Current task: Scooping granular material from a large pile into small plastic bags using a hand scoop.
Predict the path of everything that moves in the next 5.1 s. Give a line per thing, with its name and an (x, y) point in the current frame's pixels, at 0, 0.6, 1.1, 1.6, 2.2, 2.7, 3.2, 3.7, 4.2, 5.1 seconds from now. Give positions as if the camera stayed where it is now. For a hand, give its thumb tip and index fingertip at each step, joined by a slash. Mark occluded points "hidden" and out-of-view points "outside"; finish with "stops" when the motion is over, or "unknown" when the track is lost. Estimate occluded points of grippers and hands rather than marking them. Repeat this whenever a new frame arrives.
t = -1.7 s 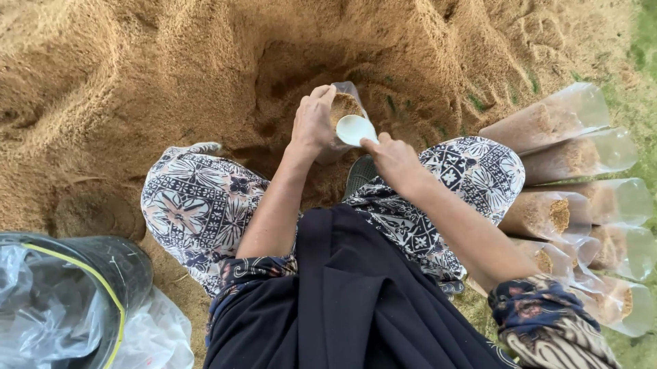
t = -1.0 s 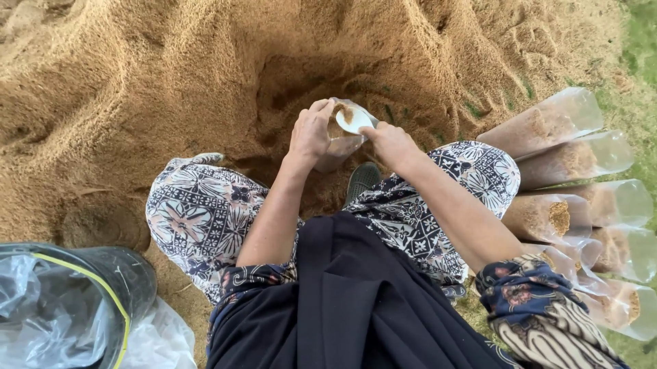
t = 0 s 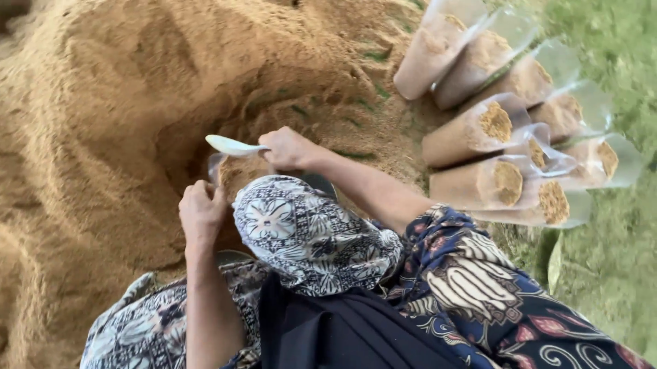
white plastic scoop: (232, 146) (245, 158) (263, 129) (380, 57) (441, 77) (452, 70) (359, 44) (116, 84) (79, 103) (79, 109)
filled clear plastic bag: (234, 172) (241, 179) (261, 160) (372, 98) (421, 100) (426, 100) (387, 132) stops
left hand: (223, 190)/(212, 197) (218, 192)/(213, 195) (217, 183)/(208, 190) (124, 221)/(115, 228) (140, 230)/(131, 236) (152, 234)/(141, 238) (158, 236)/(159, 234) (159, 242)/(149, 246) (178, 220)/(169, 219) (89, 245)/(109, 249)
right hand: (265, 155)/(270, 158) (268, 176)/(268, 178) (297, 146)/(283, 150) (397, 82)/(393, 82) (462, 88)/(466, 95) (475, 79)/(470, 74) (384, 51)/(390, 55) (147, 76)/(127, 70) (93, 99)/(99, 94) (145, 181)/(153, 172)

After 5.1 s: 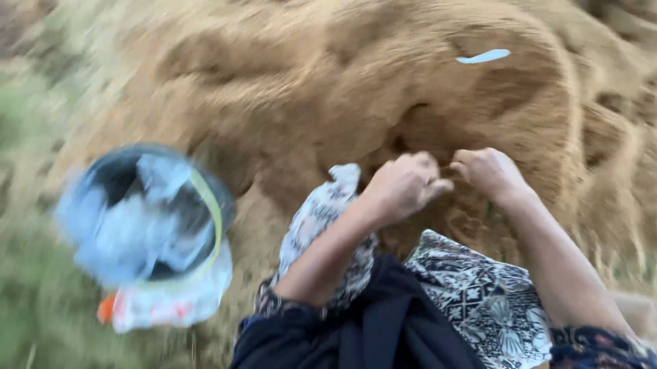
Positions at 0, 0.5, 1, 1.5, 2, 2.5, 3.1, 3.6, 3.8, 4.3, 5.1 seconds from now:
clear plastic bag: (161, 176) (161, 176) (161, 176) (161, 176) (161, 176) (125, 186) (256, 112) (441, 202) (467, 191) (504, 162) (491, 158)
left hand: (447, 187)/(430, 189) (198, 252)/(195, 240) (117, 255)/(100, 234) (154, 220)/(132, 203) (162, 208)/(136, 175) (92, 175)/(102, 182) (205, 70)/(206, 69) (461, 167)/(463, 159) (471, 169)/(468, 122) (403, 153)/(424, 136) (440, 121)/(445, 118)
right hand: (456, 166)/(464, 168) (453, 197)/(451, 186) (471, 206)/(467, 196) (475, 205)/(467, 198) (477, 209)/(470, 201) (477, 207)/(470, 200) (467, 190)/(473, 160) (500, 191)/(505, 169) (527, 186)/(525, 174) (595, 185)/(598, 175) (546, 187)/(554, 180)

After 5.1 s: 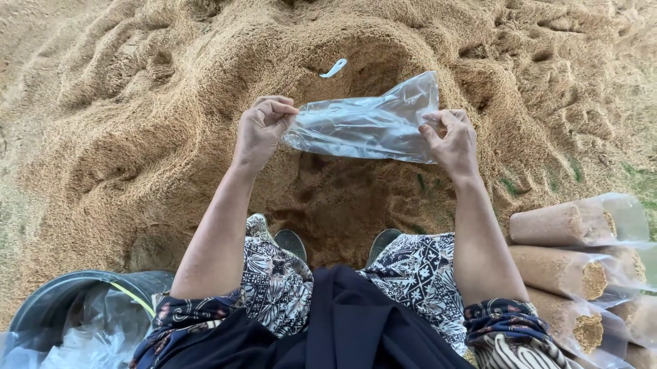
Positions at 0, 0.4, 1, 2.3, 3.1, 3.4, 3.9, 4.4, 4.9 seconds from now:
clear plastic bag: (364, 125) (377, 128) (359, 130) (368, 127) (361, 126) (339, 139) (370, 110) (369, 116) (378, 124)
left hand: (297, 116)/(298, 112) (301, 138)/(302, 110) (268, 112)/(273, 101) (280, 107)/(269, 99) (263, 124)/(267, 123) (249, 132)/(255, 131) (266, 124)/(258, 85) (270, 108)/(266, 105) (264, 99)/(254, 93)
right hand: (422, 127)/(427, 119) (452, 109)/(448, 118) (414, 136)/(408, 136) (429, 124)/(419, 109) (443, 138)/(441, 88) (407, 142)/(402, 130) (457, 114)/(456, 105) (428, 132)/(424, 133) (475, 107)/(420, 140)

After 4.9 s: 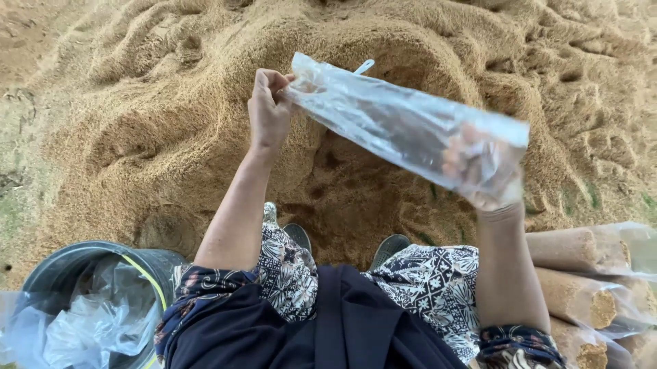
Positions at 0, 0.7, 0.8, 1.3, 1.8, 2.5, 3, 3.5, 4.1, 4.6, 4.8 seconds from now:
clear plastic bag: (406, 125) (415, 182) (410, 190) (408, 190) (421, 183) (423, 204) (413, 170) (427, 189) (378, 131) (348, 173) (345, 173)
left hand: (293, 93)/(285, 87) (335, 126)/(355, 95) (337, 125)/(357, 100) (341, 130)/(361, 102) (335, 108)/(342, 89) (363, 124)/(374, 124) (334, 119)/(353, 102) (355, 124)/(355, 119) (310, 158)/(313, 159) (329, 154)/(333, 154) (334, 168)/(331, 167)
right hand: (505, 116)/(448, 143) (395, 146)/(369, 149) (389, 151)/(370, 152) (355, 163)/(354, 162) (347, 153)/(351, 142) (359, 152)/(353, 136) (369, 149)/(358, 127) (344, 166)/(349, 159) (415, 160)/(409, 144) (360, 189)/(356, 186) (353, 190)/(350, 188)

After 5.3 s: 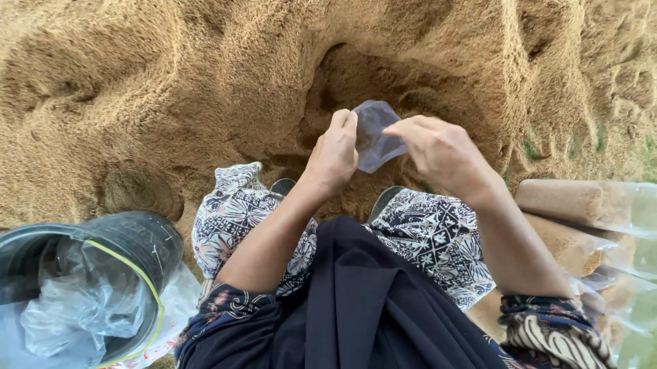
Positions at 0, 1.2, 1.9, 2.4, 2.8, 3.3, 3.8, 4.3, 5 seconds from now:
white plastic scoop: hidden (416, 88) (378, 106) (391, 70) (403, 92) (370, 116) (421, 74) (376, 124) (371, 88)
clear plastic bag: (376, 134) (371, 143) (371, 133) (371, 136) (366, 133) (354, 139) (357, 133) (366, 130) (366, 134)
left hand: (346, 148)/(352, 116) (341, 154)/(352, 121) (340, 145)/(349, 112) (336, 143)/(345, 109) (338, 138)/(342, 105) (335, 140)/(334, 104) (326, 146)/(333, 112) (331, 145)/(337, 107) (335, 143)/(340, 106)
right hand: (398, 141)/(387, 136) (419, 119)/(424, 107) (380, 112)/(381, 102) (402, 100)/(401, 83) (434, 129)/(425, 109) (412, 150)/(403, 139) (449, 109)/(443, 99) (383, 134)/(383, 129) (381, 94)/(381, 90)

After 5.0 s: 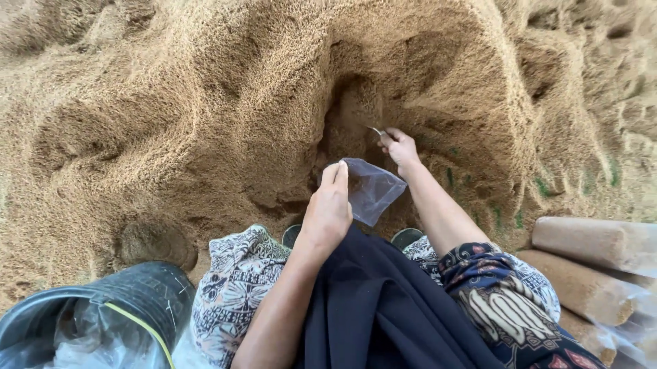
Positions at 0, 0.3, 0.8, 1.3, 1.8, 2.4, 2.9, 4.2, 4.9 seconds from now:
white plastic scoop: (372, 128) (381, 117) (390, 195) (436, 121) (411, 131) (367, 137) (391, 137) (445, 96) (405, 153)
clear plastic bag: (370, 191) (372, 188) (362, 203) (366, 193) (369, 192) (370, 184) (375, 193) (371, 190) (373, 187)
right hand: (381, 135)/(382, 130) (408, 136)/(405, 124) (425, 214)/(419, 202) (476, 149)/(472, 144) (429, 148)/(425, 140) (371, 141)/(372, 135) (430, 157)/(424, 143) (458, 125)/(451, 113) (405, 159)/(404, 149)

